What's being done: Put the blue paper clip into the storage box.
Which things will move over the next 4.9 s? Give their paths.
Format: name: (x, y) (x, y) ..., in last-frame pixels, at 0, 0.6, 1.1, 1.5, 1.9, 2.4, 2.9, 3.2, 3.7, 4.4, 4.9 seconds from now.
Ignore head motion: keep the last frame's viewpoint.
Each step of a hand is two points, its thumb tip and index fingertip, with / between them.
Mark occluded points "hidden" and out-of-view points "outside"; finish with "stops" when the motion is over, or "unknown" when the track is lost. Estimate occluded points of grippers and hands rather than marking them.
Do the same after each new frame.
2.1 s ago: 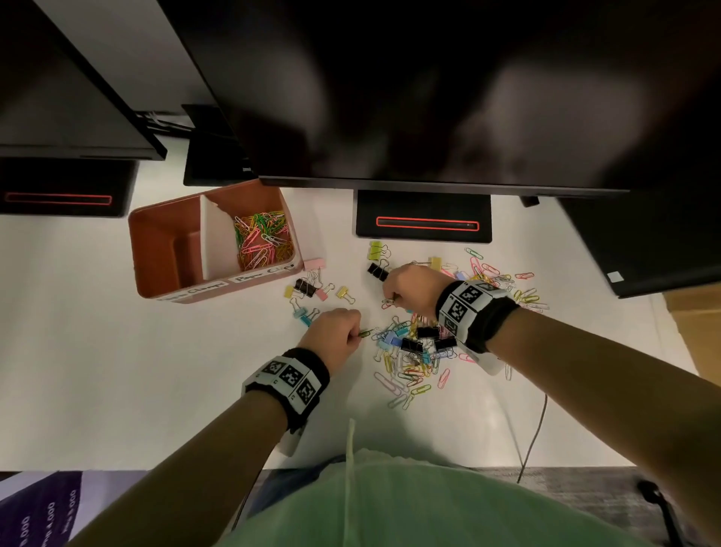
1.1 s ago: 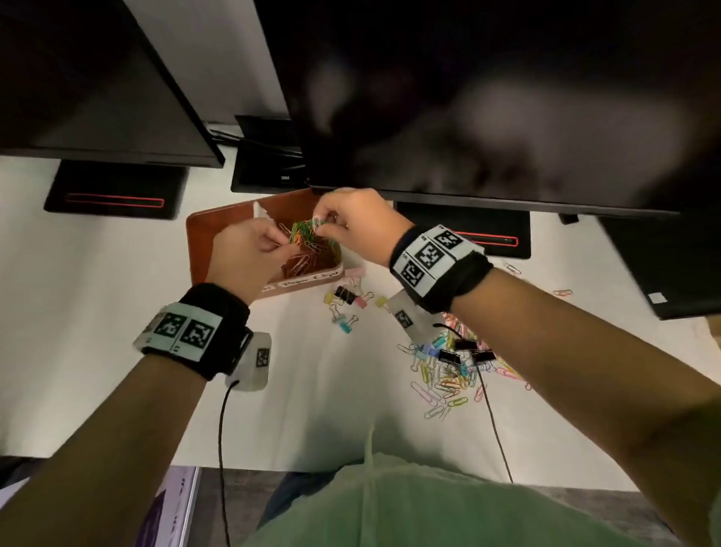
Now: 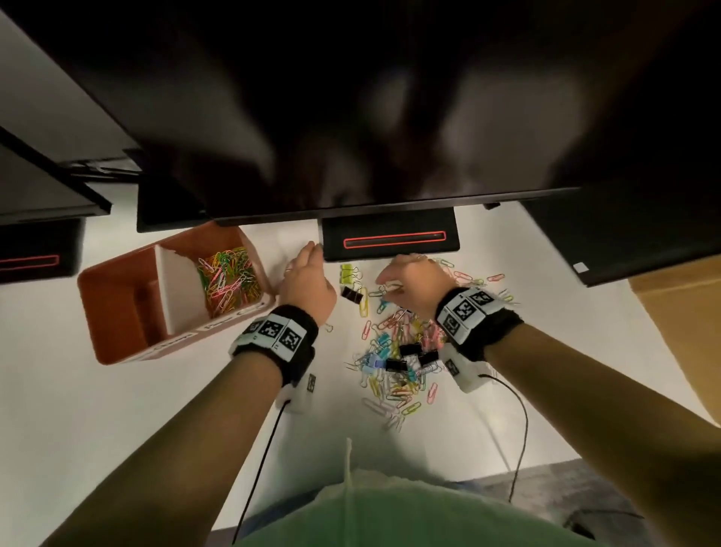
small bunch of colored paper clips: hidden hidden hidden hidden hidden hidden hidden hidden (359, 337) (351, 345) (342, 338)
left hand: (321, 281)/(319, 243) (308, 283)/(315, 282) (335, 300)/(341, 296) (369, 365)/(372, 341) (354, 352)/(353, 349) (348, 366)/(347, 354) (352, 362)/(346, 361) (362, 339)/(361, 323) (360, 337)/(358, 332) (355, 356)/(350, 334) (343, 346)/(340, 329)
right hand: (383, 294)/(377, 281) (382, 288)/(382, 289) (400, 326)/(398, 325) (397, 388)/(398, 389) (408, 329)/(403, 327) (402, 337)/(388, 332) (405, 335)/(404, 338) (406, 326)/(401, 325) (392, 319)/(391, 319) (398, 321)/(394, 319) (394, 342)/(389, 338)

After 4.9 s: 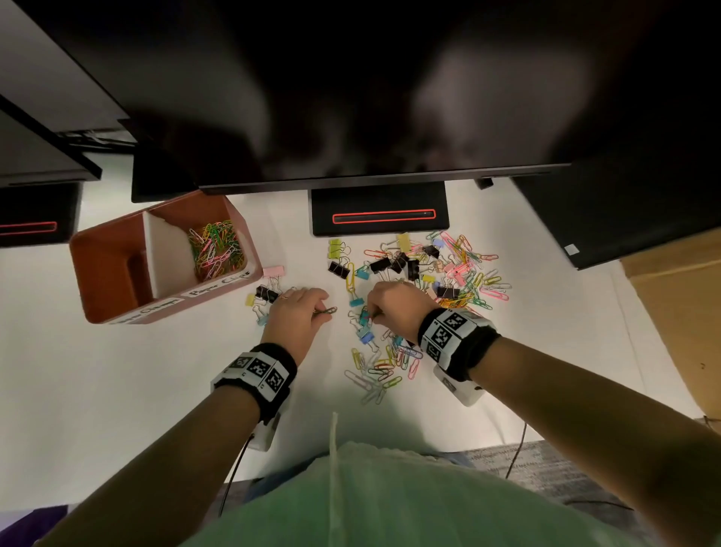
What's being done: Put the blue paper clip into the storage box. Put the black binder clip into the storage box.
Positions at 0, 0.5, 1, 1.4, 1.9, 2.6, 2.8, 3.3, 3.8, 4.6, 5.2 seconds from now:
small bunch of colored paper clips: (327, 311) (332, 314) (326, 307) (196, 238) hidden hidden hidden hidden hidden hidden hidden
yellow paper clip: hidden hidden hidden hidden hidden (349, 273) (349, 273) (356, 259) (349, 255) (337, 248) (350, 277)
pink paper clip: hidden hidden hidden hidden hidden (382, 256) (382, 256) (382, 256) (382, 256) (397, 263) (391, 265)
black binder clip: (338, 270) (338, 270) (338, 270) hidden hidden (326, 258) (326, 257) (321, 257) stops
left hand: (327, 319)/(325, 303) (327, 312)/(325, 312) (321, 304)/(319, 303) (192, 240)/(191, 237) (260, 260)/(266, 248) (343, 285)/(348, 275) (335, 281)/(340, 282) (342, 263)/(352, 257) (378, 265)/(376, 266) (339, 254)/(334, 251) (344, 280)/(346, 272)
right hand: (376, 317)/(372, 313) (373, 307)/(369, 309) (366, 309)/(358, 306) (224, 248)/(216, 240) (285, 240)/(281, 231) (428, 245)/(417, 236) (425, 257)/(413, 252) (408, 274)/(399, 256) (409, 282)/(402, 276) (413, 260)/(410, 258) (415, 274)/(409, 262)

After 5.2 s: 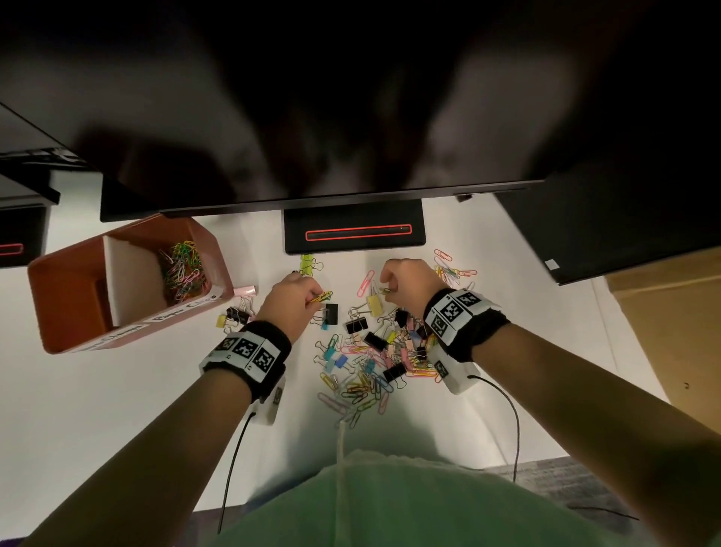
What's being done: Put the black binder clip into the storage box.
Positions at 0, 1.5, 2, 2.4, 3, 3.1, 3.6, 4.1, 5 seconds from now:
yellow paper clip: (323, 297) (320, 293) (157, 255) hidden hidden hidden hidden hidden hidden
pink paper clip: (366, 283) (368, 293) (222, 258) hidden hidden hidden hidden hidden hidden
left hand: (317, 299)/(319, 291) (314, 295)/(313, 291) (166, 267)/(155, 263) (128, 289)/(130, 263) (337, 370)/(348, 355) (352, 378)/(363, 356) (362, 366)/(361, 336) (359, 364)/(354, 331) (352, 343)/(348, 339)
right hand: (390, 292)/(385, 279) (373, 288)/(370, 287) (226, 255)/(229, 252) (151, 274)/(149, 252) (386, 354)/(398, 356) (395, 358)/(402, 358) (425, 372)/(417, 344) (424, 369)/(410, 332) (434, 344)/(423, 323)

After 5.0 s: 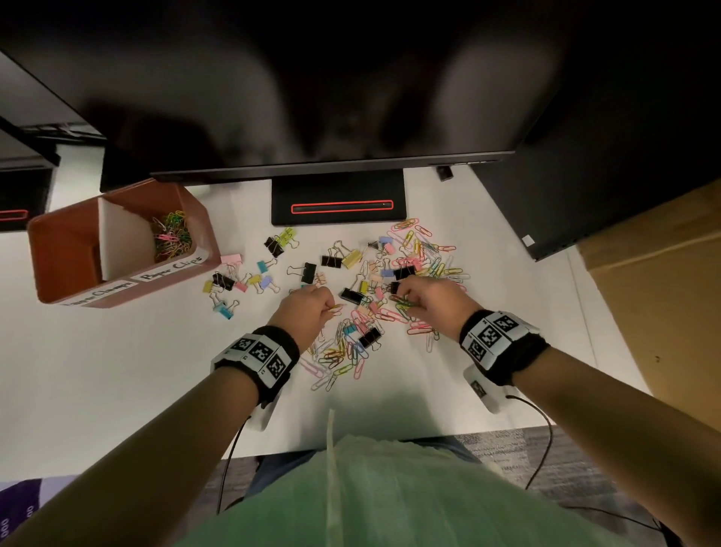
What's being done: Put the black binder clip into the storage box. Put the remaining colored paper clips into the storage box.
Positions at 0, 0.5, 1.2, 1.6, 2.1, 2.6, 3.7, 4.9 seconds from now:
pale pink paper clip: (335, 309) (336, 312) (336, 307) (335, 308) (281, 266) (106, 212) hidden hidden
bunch of yellow paper clips: (401, 301) (394, 294) (388, 293) (391, 289) (369, 280) (127, 219) hidden hidden
left hand: (331, 309)/(328, 307) (331, 307)/(330, 306) (332, 304)/(331, 305) (331, 304)/(331, 302) (281, 269)/(278, 273) (121, 228)/(117, 217) (312, 310)/(298, 300) (312, 313)/(316, 311)
right hand: (409, 312)/(400, 293) (403, 304)/(404, 300) (395, 292)/(390, 286) (396, 293)/(400, 285) (375, 281)/(381, 275) (132, 221)/(140, 214) (419, 335)/(422, 303) (409, 289)/(403, 274)

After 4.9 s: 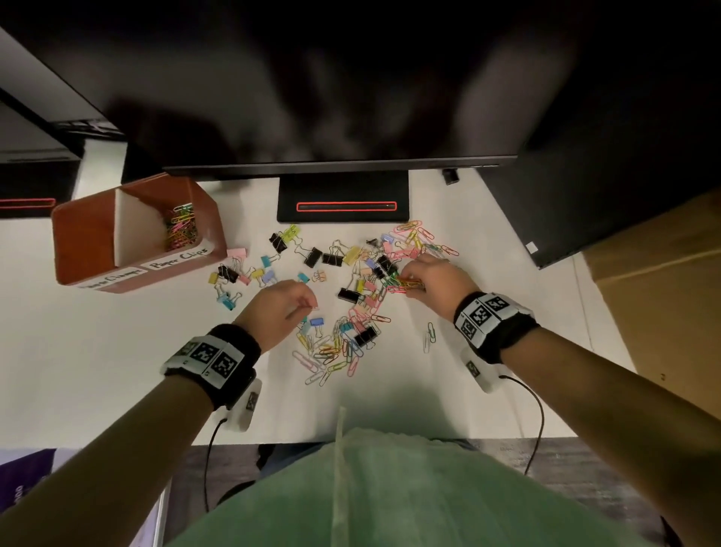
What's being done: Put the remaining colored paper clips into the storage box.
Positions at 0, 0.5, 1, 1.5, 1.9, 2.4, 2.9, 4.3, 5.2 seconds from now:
bunch of red and orange paper clips: (410, 283) (402, 280) (399, 274) (324, 255) (145, 195) hidden hidden hidden hidden
black binder clip: (365, 335) (365, 335) (365, 335) (365, 335) (365, 335) (365, 335) (365, 335) (349, 312) (294, 283)
left hand: (309, 308)/(313, 306) (303, 356)/(314, 341) (309, 342)/(309, 340) (269, 320)/(266, 319) (132, 231)/(129, 220) (184, 281)/(195, 263) (312, 331)/(325, 311) (343, 305)/(336, 295) (323, 322)/(320, 301)
right hand: (408, 291)/(402, 276) (409, 282)/(404, 275) (407, 276)/(402, 266) (330, 259)/(328, 246) (154, 202)/(153, 183) (277, 247)/(278, 226) (414, 347)/(418, 315) (378, 318)/(378, 291) (361, 298)/(358, 278)

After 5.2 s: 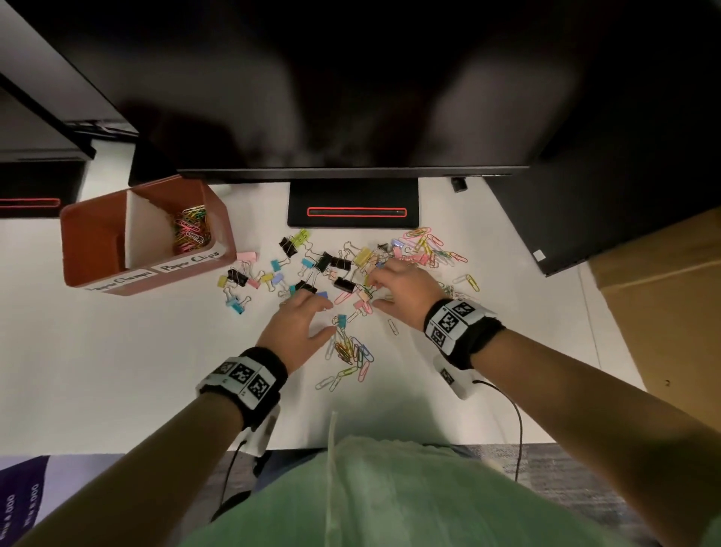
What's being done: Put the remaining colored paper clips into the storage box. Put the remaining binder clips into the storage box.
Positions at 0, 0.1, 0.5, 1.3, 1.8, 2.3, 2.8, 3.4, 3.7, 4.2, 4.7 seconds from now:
pink paper clip: (341, 298) (341, 298) (341, 298) (338, 294) (337, 312) (342, 311) (337, 313) (331, 330) (330, 328) (329, 347) (322, 331)
black binder clip: (305, 288) (305, 287) (298, 269) (292, 270) stops
left hand: (335, 327)/(331, 306) (346, 328)/(345, 307) (311, 307)/(317, 290) (326, 296)/(326, 295) (333, 319)/(336, 312) (339, 314)/(338, 312) (334, 318)/(334, 315) (330, 331)/(335, 324) (329, 326)/(327, 324) (333, 358)/(333, 337) (317, 334)/(316, 330)
right hand: (373, 303)/(370, 283) (363, 305)/(358, 288) (390, 283)/(381, 264) (378, 288)/(367, 279) (392, 269)/(381, 265) (370, 268)/(370, 269) (376, 277)/(366, 277) (362, 316)/(357, 316) (368, 329)/(365, 328) (366, 363)/(344, 345) (361, 334)/(358, 330)

